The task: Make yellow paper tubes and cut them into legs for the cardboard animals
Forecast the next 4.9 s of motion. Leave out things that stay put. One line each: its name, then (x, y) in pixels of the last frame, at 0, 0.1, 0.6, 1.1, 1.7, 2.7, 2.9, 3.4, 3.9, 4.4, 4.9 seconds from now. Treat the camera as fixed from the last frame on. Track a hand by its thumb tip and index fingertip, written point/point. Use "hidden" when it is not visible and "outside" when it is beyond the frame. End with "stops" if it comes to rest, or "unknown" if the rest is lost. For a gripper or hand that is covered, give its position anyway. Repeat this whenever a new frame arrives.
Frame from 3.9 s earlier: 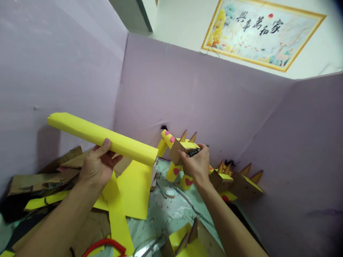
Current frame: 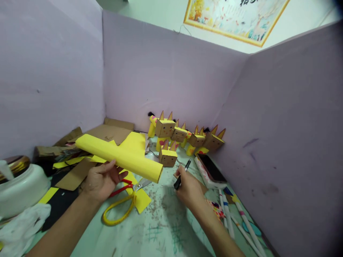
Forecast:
yellow paper tube: (120, 158) (119, 158) (127, 163) (161, 202) (159, 207) (158, 203) (157, 204) (159, 203) (158, 205) stops
black pen: (182, 176) (178, 178) (171, 178) stops
left hand: (117, 162)/(116, 147) (118, 162)/(117, 147) (124, 166)/(125, 154) (159, 199)/(160, 188) (155, 192)/(155, 189) (158, 194)/(157, 190) (157, 195)/(155, 194) (144, 181)/(130, 161) (148, 190)/(130, 161) (148, 195)/(139, 167) (145, 196)/(139, 171)
right hand: (180, 185)/(176, 176) (181, 191)/(174, 180) (172, 179)/(170, 173) (173, 223)/(161, 196) (162, 227)/(154, 213) (158, 217)/(151, 210) (158, 221)/(152, 210) (158, 211)/(152, 208) (159, 210)/(150, 209) (155, 215)/(152, 210) (153, 216)/(152, 208)

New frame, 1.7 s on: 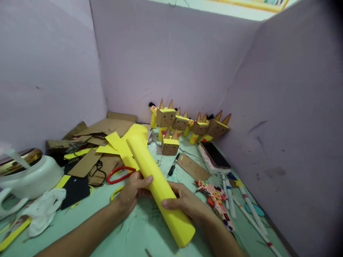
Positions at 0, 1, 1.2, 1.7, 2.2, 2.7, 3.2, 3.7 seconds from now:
left hand: (155, 176)/(156, 175) (157, 178)/(159, 175) (157, 179)/(157, 179) (145, 167)/(130, 149) (149, 175)/(131, 149) (149, 179)/(140, 155) (146, 180)/(140, 158) (142, 166)/(131, 151)
right hand: (162, 206)/(155, 195) (158, 197)/(153, 192) (158, 201)/(153, 192) (158, 193)/(154, 191) (159, 192)/(152, 192) (156, 196)/(154, 193) (154, 197)/(154, 191) (160, 191)/(155, 187)

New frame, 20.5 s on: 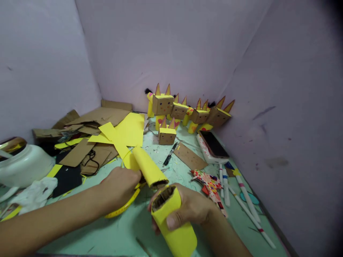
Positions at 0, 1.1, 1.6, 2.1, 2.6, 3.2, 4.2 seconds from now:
yellow paper tube: (175, 223) (181, 179) (171, 165) (152, 165) (154, 167) (160, 170) (162, 173)
yellow paper tube piece: (148, 168) (148, 166) (132, 145) (128, 146) stops
scissors with red and yellow handles: (131, 191) (122, 174) stops
left hand: (135, 180)/(136, 184) (152, 170)/(144, 151) (125, 144)/(122, 134) (152, 181)/(159, 170) (156, 180)/(160, 166) (162, 190)/(163, 177) (166, 183)/(165, 178)
right hand: (169, 234)/(151, 211) (170, 177)/(171, 163) (182, 152)/(174, 144) (145, 175)/(154, 162) (150, 174)/(152, 156) (163, 164)/(164, 151) (165, 157)/(161, 157)

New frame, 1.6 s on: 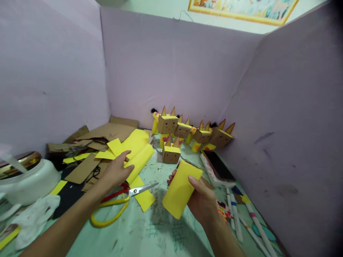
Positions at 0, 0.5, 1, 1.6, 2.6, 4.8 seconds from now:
yellow paper tube: (182, 189) (161, 188) (163, 190) (169, 193) (172, 197) (135, 135)
left hand: (132, 162)/(129, 151) (158, 205)/(165, 192) (162, 203)/(166, 188) (168, 216)/(169, 200) (174, 208)/(172, 202) (131, 131)/(131, 130)
right hand: (190, 175)/(181, 166) (152, 198)/(161, 183) (157, 197)/(160, 177) (172, 187)/(172, 172) (173, 179)/(168, 178) (172, 181)/(171, 177)

